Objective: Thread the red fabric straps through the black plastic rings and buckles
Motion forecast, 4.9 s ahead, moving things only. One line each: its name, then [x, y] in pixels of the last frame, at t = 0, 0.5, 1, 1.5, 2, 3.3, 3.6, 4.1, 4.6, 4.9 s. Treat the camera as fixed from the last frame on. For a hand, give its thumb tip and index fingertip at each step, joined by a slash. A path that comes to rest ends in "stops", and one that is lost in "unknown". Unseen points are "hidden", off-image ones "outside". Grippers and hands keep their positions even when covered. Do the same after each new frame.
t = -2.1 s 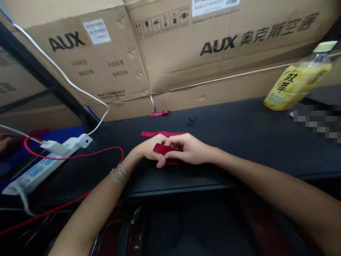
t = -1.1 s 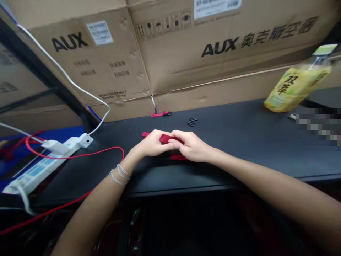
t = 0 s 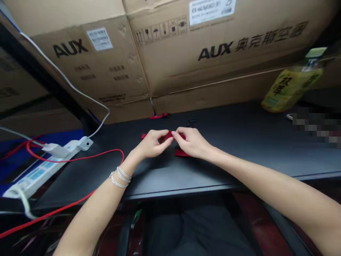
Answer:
red fabric strap with black buckle: [174, 139] [174, 141] [176, 143] [178, 142] [168, 131] [168, 131] [167, 135] [165, 128] [171, 135] [171, 136]
left hand: [173, 140]/[166, 145] [171, 139]/[171, 141] [171, 139]/[171, 140] [171, 139]/[166, 144] [162, 126]/[161, 129] [177, 144]/[176, 136] [178, 145]/[176, 138] [166, 127]/[161, 125] [161, 131]/[163, 127] [161, 131]/[165, 133]
right hand: [173, 133]/[177, 142] [174, 133]/[177, 142] [180, 139]/[172, 141] [185, 135]/[178, 140] [182, 139]/[171, 135] [179, 140]/[173, 141] [181, 141]/[177, 144] [184, 140]/[178, 142] [186, 135]/[179, 137] [185, 136]/[179, 139]

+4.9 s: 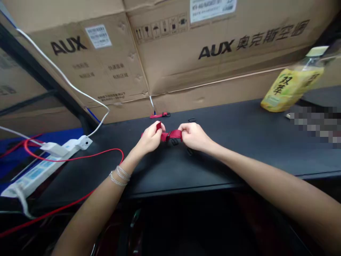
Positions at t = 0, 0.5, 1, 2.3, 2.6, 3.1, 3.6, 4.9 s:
left hand: [161, 130]/[164, 132] [160, 135]/[169, 133] [162, 135]/[173, 130] [167, 136]/[172, 131] [168, 137]/[172, 130] [169, 136]/[172, 129] [170, 135]/[172, 129] [174, 134]/[172, 131]
right hand: [185, 135]/[178, 138] [185, 135]/[178, 137] [185, 135]/[178, 138] [173, 140]/[171, 133] [173, 141]/[171, 134] [173, 142]/[171, 134] [172, 142]/[170, 135] [171, 139]/[170, 134]

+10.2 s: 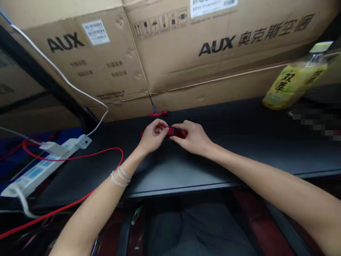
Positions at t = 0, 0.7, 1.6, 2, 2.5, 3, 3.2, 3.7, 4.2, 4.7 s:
right hand: [172, 137]/[172, 132] [172, 135]/[171, 128] [171, 135]/[170, 128] [169, 135]/[169, 129] [170, 139]/[171, 133] [171, 135]/[172, 137] [171, 135]/[173, 137] [169, 133]/[176, 139] [168, 132]/[178, 139] [169, 133]/[174, 137]

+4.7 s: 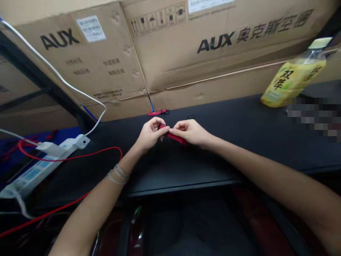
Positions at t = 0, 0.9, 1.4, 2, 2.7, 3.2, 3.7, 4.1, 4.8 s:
left hand: [171, 128]/[165, 125] [169, 127]/[163, 122] [168, 127]/[164, 122] [169, 128]/[166, 125] [165, 124]/[163, 122] [165, 125]/[163, 122] [167, 125]/[164, 121] [166, 125]/[164, 121] [168, 128]/[166, 124]
right hand: [168, 131]/[173, 136] [173, 135]/[168, 134] [174, 135]/[169, 135] [174, 136]/[169, 134] [174, 137]/[172, 129] [176, 135]/[174, 129] [176, 135]/[175, 130] [174, 134]/[175, 130] [173, 134]/[172, 135]

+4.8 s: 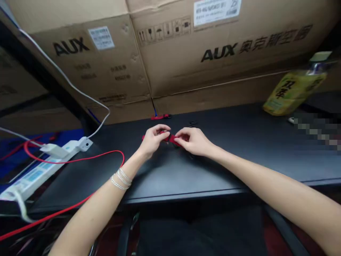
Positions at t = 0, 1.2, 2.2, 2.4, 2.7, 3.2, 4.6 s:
left hand: [171, 134]/[170, 130] [176, 141]/[173, 135] [170, 136]/[168, 136] [171, 138]/[169, 137] [171, 138]/[169, 137] [171, 138]/[170, 137] [176, 138]/[173, 137]

